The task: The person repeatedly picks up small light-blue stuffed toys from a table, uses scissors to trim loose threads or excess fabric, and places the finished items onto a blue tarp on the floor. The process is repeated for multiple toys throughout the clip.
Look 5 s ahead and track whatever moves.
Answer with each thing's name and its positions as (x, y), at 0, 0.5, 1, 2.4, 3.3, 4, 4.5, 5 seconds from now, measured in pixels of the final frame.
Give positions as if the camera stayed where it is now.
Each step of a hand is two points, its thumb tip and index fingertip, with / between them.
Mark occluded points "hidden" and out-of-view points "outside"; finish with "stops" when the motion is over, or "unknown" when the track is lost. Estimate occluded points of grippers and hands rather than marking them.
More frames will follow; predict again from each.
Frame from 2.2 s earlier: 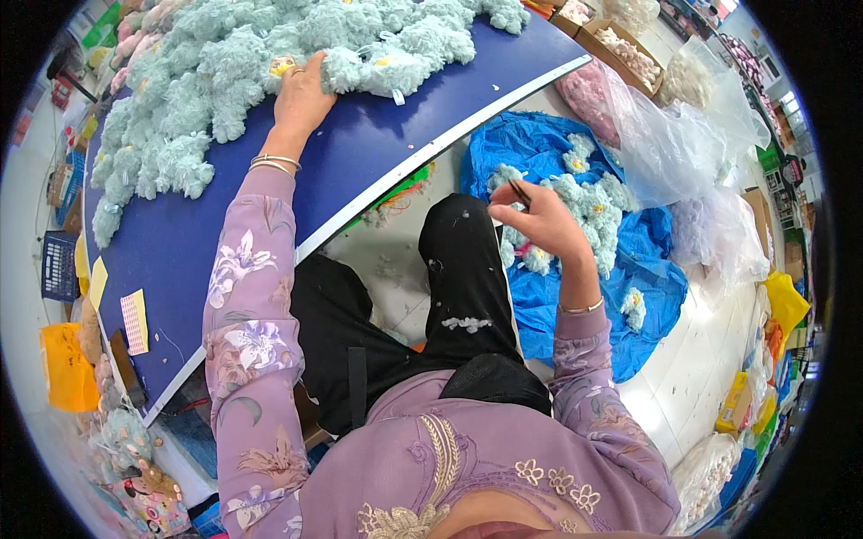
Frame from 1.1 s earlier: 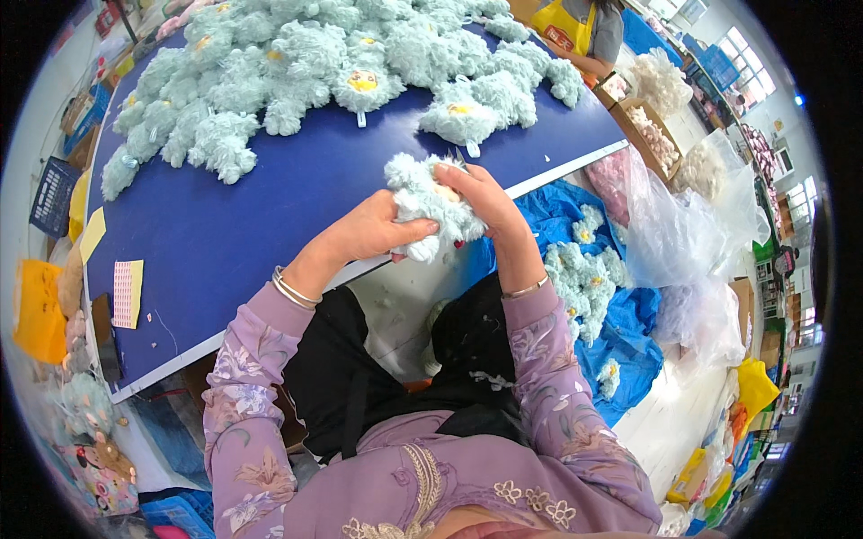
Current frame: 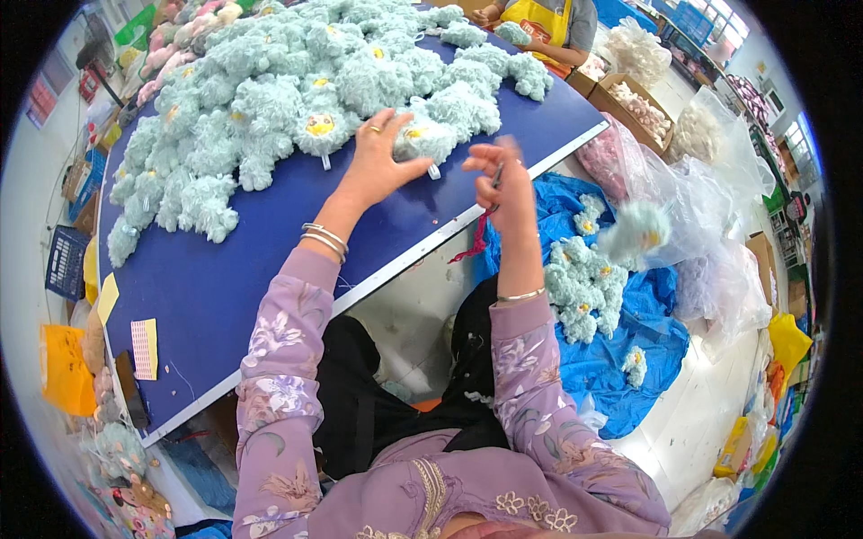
small black thread scissors with pink cord: (498, 175) (475, 163) (448, 174) hidden (409, 184) (415, 182) (493, 165) (433, 165)
light-blue plush doll: (426, 136) (437, 180) (406, 209) (494, 122) hidden hidden hidden hidden
light-blue plush doll: (205, 205) (205, 205) (205, 205) (205, 205) (368, 224) (372, 206) (547, 193) hidden
light-blue plush doll: (321, 120) (321, 120) (321, 120) (321, 120) (321, 120) (321, 120) (325, 120) (387, 188)
left hand: (422, 161)/(407, 118) (408, 199)/(401, 169) (410, 243)/(406, 249) (290, 158)/(305, 174) (349, 220)/(378, 220) (368, 247)/(380, 249) (336, 147)/(318, 115) (368, 219)/(371, 179)
right hand: (505, 141)/(474, 153) (442, 181)/(454, 162) (422, 178)/(415, 174) (551, 151)/(533, 161) (382, 194)/(385, 182) (383, 189)/(380, 184) (528, 145)/(471, 137) (405, 164)/(413, 164)

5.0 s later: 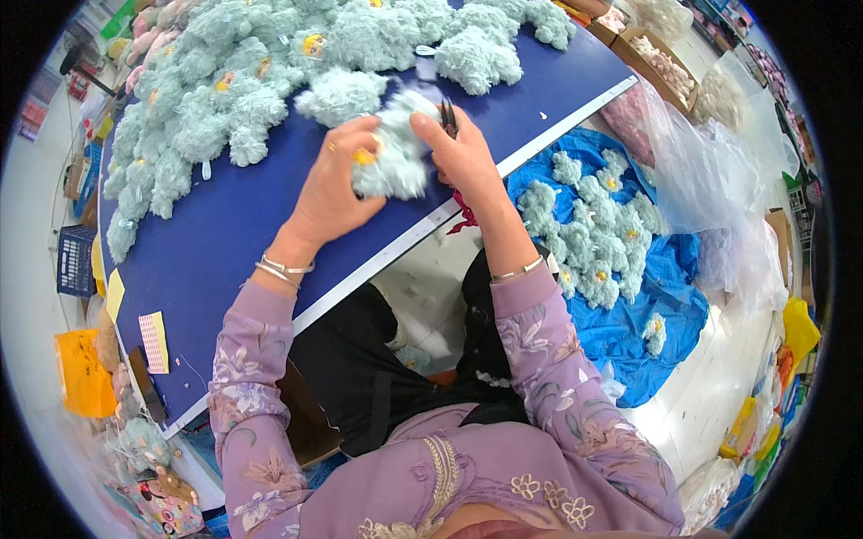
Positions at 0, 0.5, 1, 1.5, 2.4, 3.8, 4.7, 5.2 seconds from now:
small black thread scissors with pink cord: (448, 121) (449, 131) (630, 187) (587, 221) (540, 255) hidden (544, 171) hidden
light-blue plush doll: (395, 151) (379, 167) (560, 189) hidden hidden hidden hidden hidden
blue tarp: (607, 263) (607, 263) (607, 263) (607, 263) (626, 275) (593, 270) (613, 257) (613, 257)
left hand: (376, 186)/(376, 142) (368, 164)/(361, 137) (358, 168)/(370, 142) (365, 170)/(380, 150) (382, 164)/(393, 164) (386, 162)/(395, 163) (323, 162)/(335, 151) (323, 150)/(321, 137)
right hand: (415, 123)/(425, 121) (414, 135)/(416, 137) (596, 178)/(591, 176) (500, 277)/(515, 283) (532, 257)/(534, 259) (507, 382)/(517, 386) (527, 168)/(521, 173) (359, 124)/(371, 78)

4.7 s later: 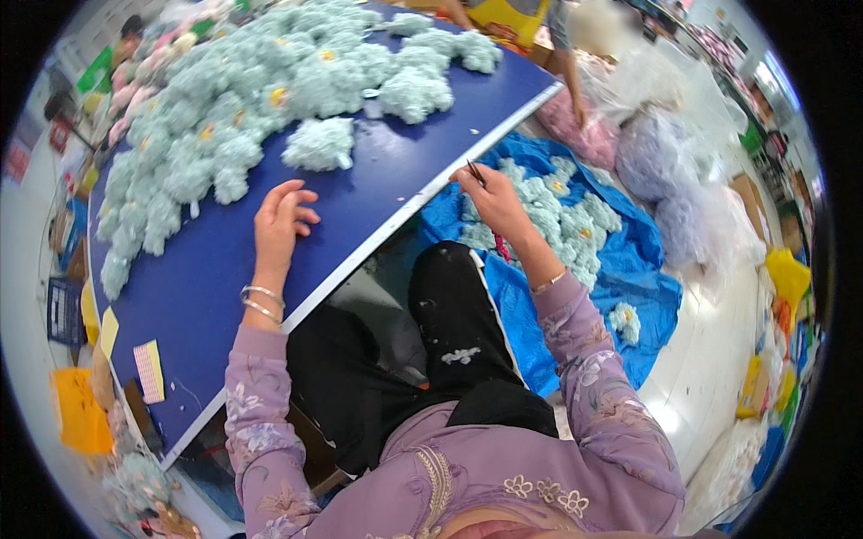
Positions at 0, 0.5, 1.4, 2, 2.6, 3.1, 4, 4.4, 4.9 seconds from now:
small black thread scissors with pink cord: (476, 175) hidden hidden hidden (368, 141) (358, 141) (344, 148) hidden hidden
light-blue plush doll: (320, 143) (313, 141) (326, 207) (455, 100) hidden hidden hidden hidden hidden
light-blue plush doll: (235, 164) (235, 164) (235, 164) (235, 164) (234, 157) (255, 165) (294, 172) (334, 175) (407, 202)
left hand: (292, 194)/(301, 185) (291, 184)/(289, 175) (346, 233)/(346, 216) (295, 187)/(329, 190) (250, 174)/(213, 158) (254, 159)/(242, 149) (282, 179)/(282, 169) (330, 191)/(336, 178) (406, 217)/(397, 197)
right hand: (461, 175)/(457, 181) (319, 162)/(325, 123) (312, 168)/(319, 192) (472, 91)/(404, 92) (341, 150)/(344, 160) (333, 150)/(343, 147) (326, 160)/(329, 149) (457, 176)/(452, 171) (595, 371)/(596, 383)

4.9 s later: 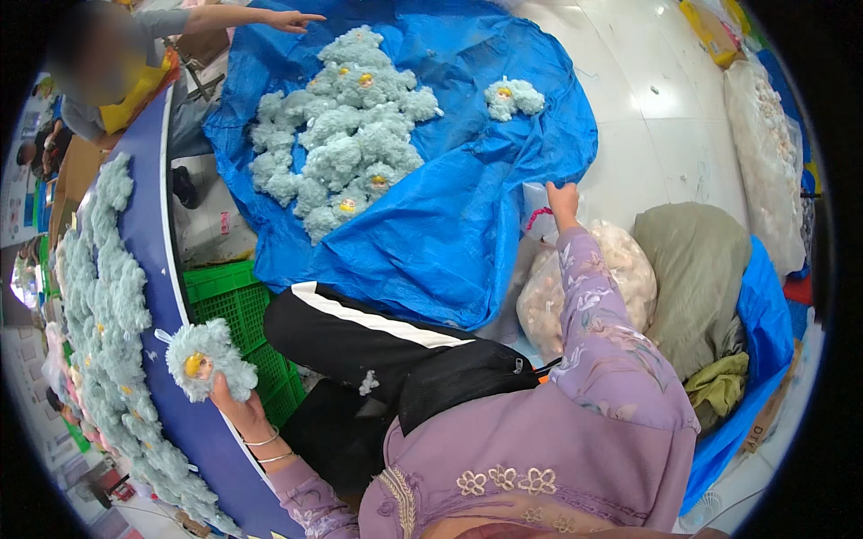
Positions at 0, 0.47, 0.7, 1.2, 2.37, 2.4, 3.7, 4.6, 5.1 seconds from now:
small black thread scissors with pink cord: hidden hidden hidden hidden (496, 226) (495, 225) (304, 241) hidden hidden
light-blue plush doll: (209, 360) (209, 343) (218, 337) (238, 315) (251, 309) (252, 309) (283, 345) hidden hidden
blue tarp: (405, 162) (405, 162) (412, 167) (412, 174) (349, 146) stops
left hand: (217, 376)/(207, 354) (217, 359)/(208, 338) (224, 353)/(219, 334) (242, 334)/(238, 314) (253, 328)/(253, 310) (254, 327)/(252, 309) (294, 358)/(277, 335) (192, 421)/(189, 409) (186, 423)/(184, 412)
right hand: (546, 181)/(561, 186) (518, 186)/(544, 185) (520, 193)/(527, 193) (503, 201)/(507, 203) (486, 208)/(483, 224) (488, 204)/(486, 221) (285, 256)/(298, 269) (177, 227)/(176, 188) (145, 306)/(142, 285)

